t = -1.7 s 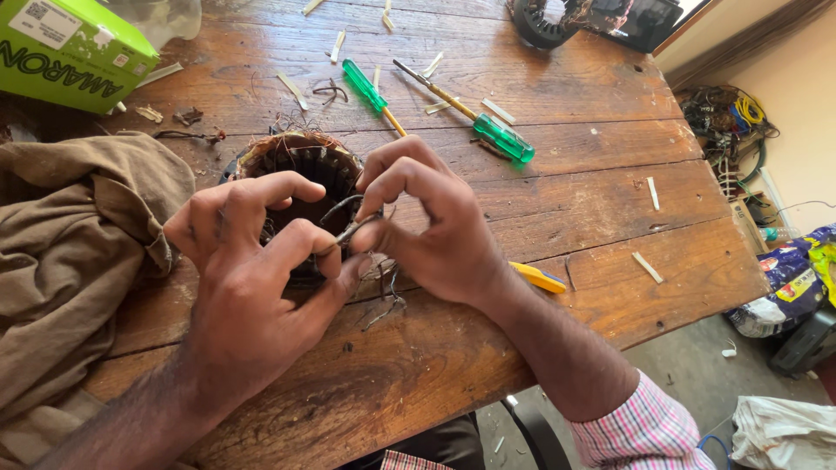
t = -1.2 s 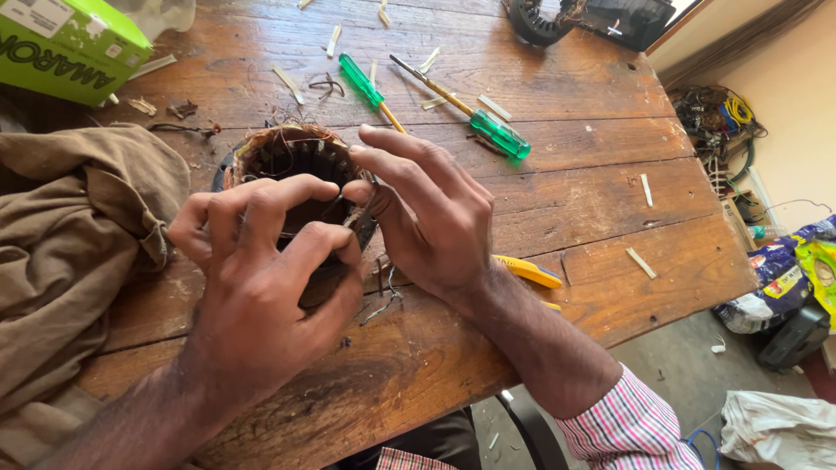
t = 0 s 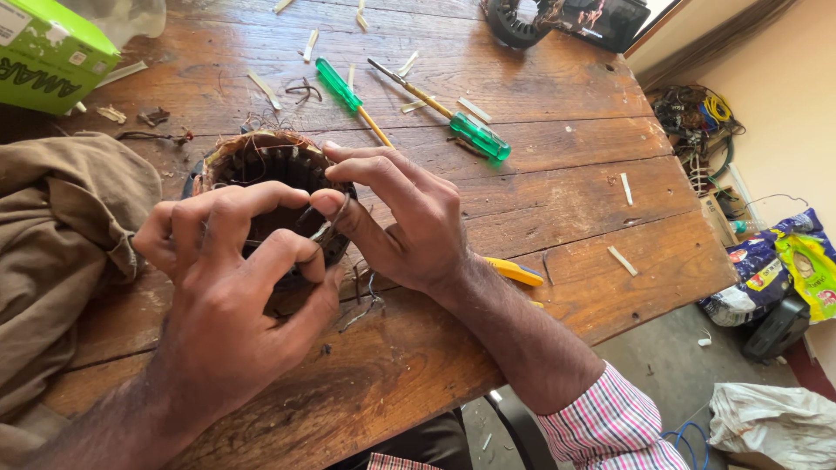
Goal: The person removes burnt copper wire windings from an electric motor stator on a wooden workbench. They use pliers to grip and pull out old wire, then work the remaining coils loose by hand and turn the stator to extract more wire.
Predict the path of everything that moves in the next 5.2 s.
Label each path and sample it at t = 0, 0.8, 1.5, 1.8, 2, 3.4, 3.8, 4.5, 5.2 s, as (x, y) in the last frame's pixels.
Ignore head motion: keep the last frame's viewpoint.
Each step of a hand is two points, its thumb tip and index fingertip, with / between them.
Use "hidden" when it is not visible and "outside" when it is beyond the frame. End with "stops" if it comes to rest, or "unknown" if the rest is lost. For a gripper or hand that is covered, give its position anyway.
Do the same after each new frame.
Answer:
dark sleeved wire piece: (329, 223) (332, 222) (333, 222) (333, 223) (334, 222) (318, 247) (320, 247) (322, 240) (331, 236)
left hand: (335, 280)/(309, 277) (330, 279)/(306, 279) (329, 280)/(308, 279) (329, 280)/(306, 280) (333, 279)/(308, 280) (314, 280)/(281, 294) (319, 282)/(283, 292) (324, 259)/(305, 247) (340, 279)/(325, 258)
right hand: (321, 200)/(335, 172) (319, 201)/(334, 170) (322, 202)/(337, 171) (321, 203)/(338, 172) (321, 203)/(339, 169) (316, 229)/(346, 207) (317, 228)/(346, 207) (321, 220)/(343, 197) (320, 217)/(330, 189)

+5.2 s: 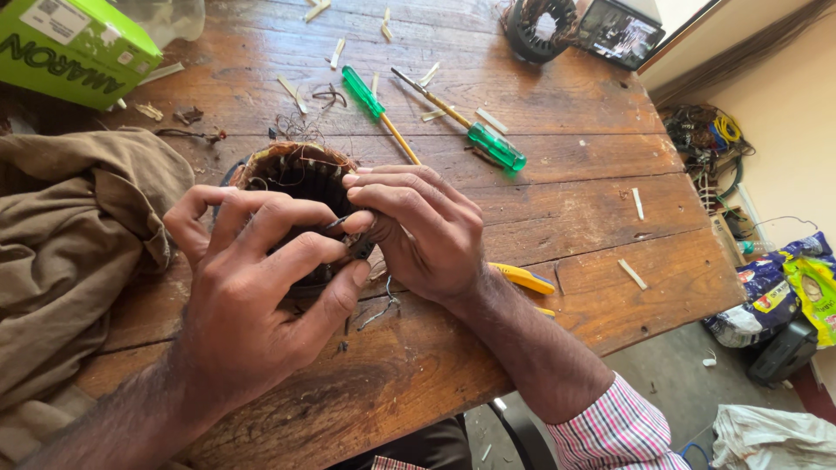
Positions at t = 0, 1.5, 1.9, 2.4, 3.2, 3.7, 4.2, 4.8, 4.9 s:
left hand: (361, 276)/(348, 256) (344, 259)/(333, 238) (346, 264)/(335, 240) (346, 263)/(336, 242) (367, 282)/(332, 278) (362, 294)/(316, 290) (359, 280)/(333, 276) stops

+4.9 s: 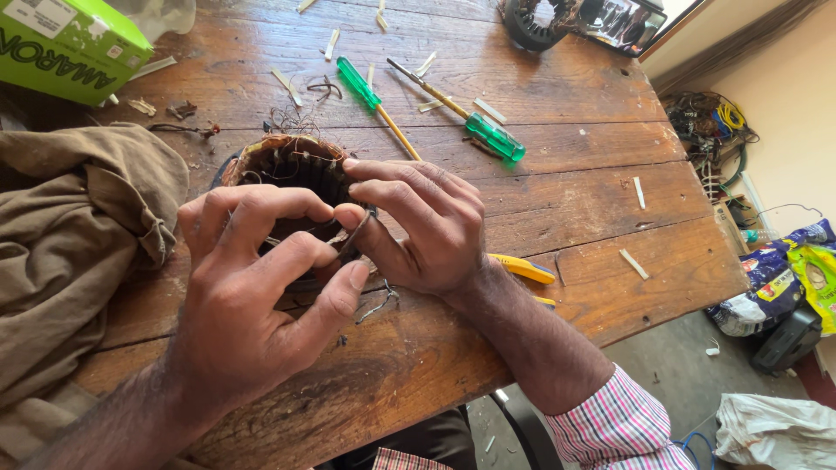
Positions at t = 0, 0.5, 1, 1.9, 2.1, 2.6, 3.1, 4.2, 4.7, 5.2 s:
left hand: (358, 277)/(334, 269) (359, 277)/(334, 269) (358, 277)/(334, 270) (355, 269)/(335, 249) (355, 271)/(334, 249) (359, 274)/(335, 266) (365, 283)/(324, 280) (338, 262)/(322, 252) (341, 268)/(323, 255) (344, 270)/(328, 254)
right hand: (341, 211)/(360, 190) (340, 212)/(359, 191) (342, 211)/(361, 191) (344, 211)/(360, 193) (345, 210)/(361, 192) (345, 212)/(358, 183) (338, 197)/(360, 191) (350, 230)/(348, 194) (331, 224)/(349, 189) (325, 212)/(334, 171)

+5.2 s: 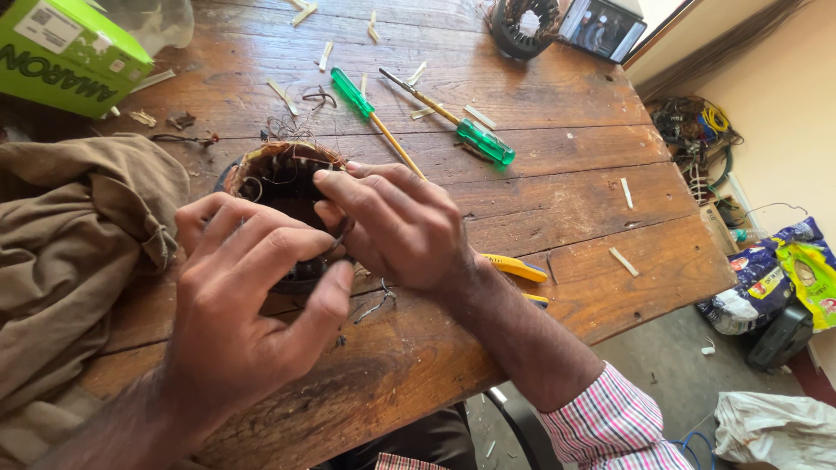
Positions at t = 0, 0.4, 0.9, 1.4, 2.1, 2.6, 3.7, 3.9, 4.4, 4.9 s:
yellow-handled pliers: (496, 264) (496, 264) (466, 275) (460, 293) (423, 266) (395, 253) (383, 375) (310, 396) (306, 339) (345, 350)
dark sleeved wire piece: (340, 239) (322, 223) (323, 222) (313, 215) (337, 235) (328, 232) (269, 180) (272, 198) (296, 234) (321, 218)
left hand: (341, 268)/(325, 253) (327, 242)/(301, 232) (326, 228)/(314, 218) (315, 230)/(311, 210) (337, 254)/(331, 233) (326, 248)/(323, 228) (266, 205)/(265, 182) (275, 217)/(267, 196) (299, 253)/(292, 237) (302, 241)/(302, 219)
right hand: (321, 214)/(329, 174) (437, 248)/(459, 219) (479, 299)/(499, 280) (460, 326)/(458, 298) (438, 303)/(446, 251) (432, 288)/(417, 237) (434, 430)/(390, 411) (383, 451)/(326, 429) (345, 345)/(327, 384) (392, 356)/(375, 402)

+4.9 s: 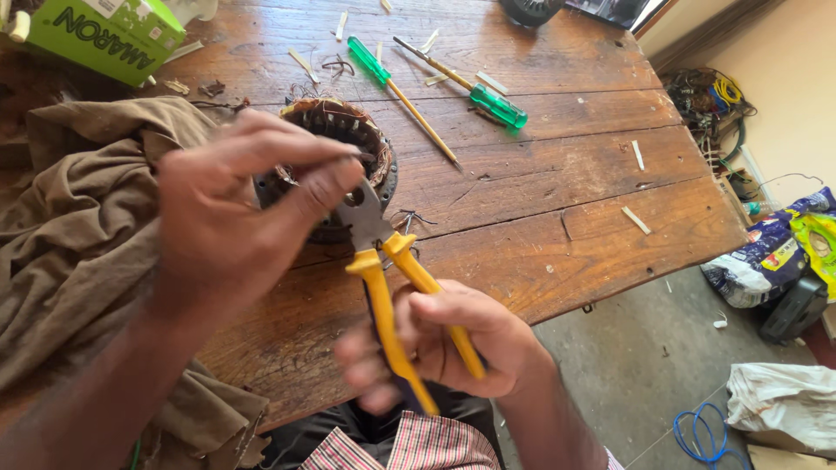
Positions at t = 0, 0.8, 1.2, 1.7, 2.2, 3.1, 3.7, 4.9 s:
yellow-handled pliers: (388, 272) (378, 263) (384, 268) (364, 267) (362, 270) (480, 194) (492, 191) (492, 191)
dark sleeved wire piece: (362, 157) (369, 183) (368, 173) (354, 152) (356, 157) (400, 217) (424, 251) hidden
left hand: (346, 177)/(344, 159) (370, 197)/(364, 175) (364, 190)/(359, 173) (350, 178)/(347, 156) (348, 177)/(342, 155) (398, 213)/(385, 198) (397, 284)/(418, 247) (376, 216)/(348, 193)
right hand: (424, 291)/(411, 331) (397, 282)/(395, 321) (398, 278)/(417, 334) (396, 297)/(362, 329) (396, 300)/(374, 339) (464, 226)/(494, 210) (427, 304)/(429, 241) (475, 320)/(456, 293)

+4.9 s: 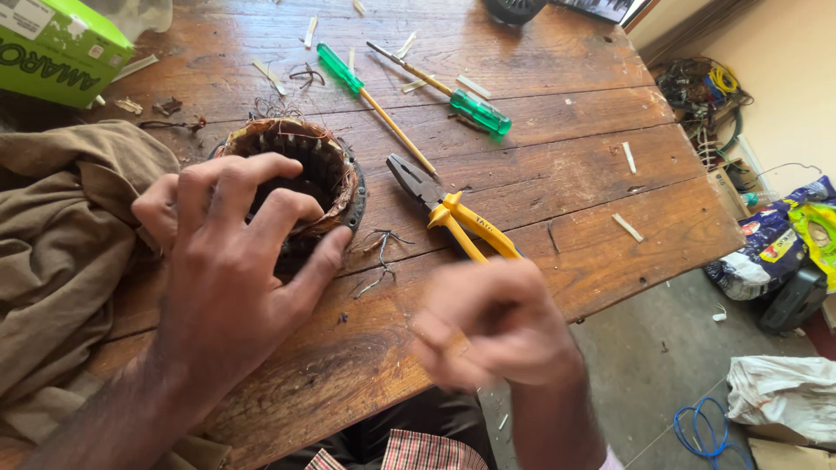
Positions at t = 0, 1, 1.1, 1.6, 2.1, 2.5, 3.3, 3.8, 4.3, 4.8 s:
round motor stator with copper windings: (287, 189) (275, 157) (276, 155) (284, 155) (277, 160) (280, 161) (281, 163) stops
left hand: (339, 242)/(307, 219) (297, 209)/(287, 185) (297, 208)/(288, 184) (314, 217)/(304, 190) (313, 194)/(298, 181) (298, 193)/(284, 184) (301, 199)/(284, 192) (325, 221)/(297, 170) (324, 231)/(300, 192) (332, 229)/(324, 185)
right hand: (440, 367)/(421, 334) (322, 195)/(322, 156) (325, 200)/(325, 162) (332, 186)/(341, 168) (314, 186)/(312, 166) (330, 178)/(326, 158) (351, 150)/(341, 146) (345, 153)/(326, 129) (356, 131)/(332, 106) (334, 183)/(338, 150)

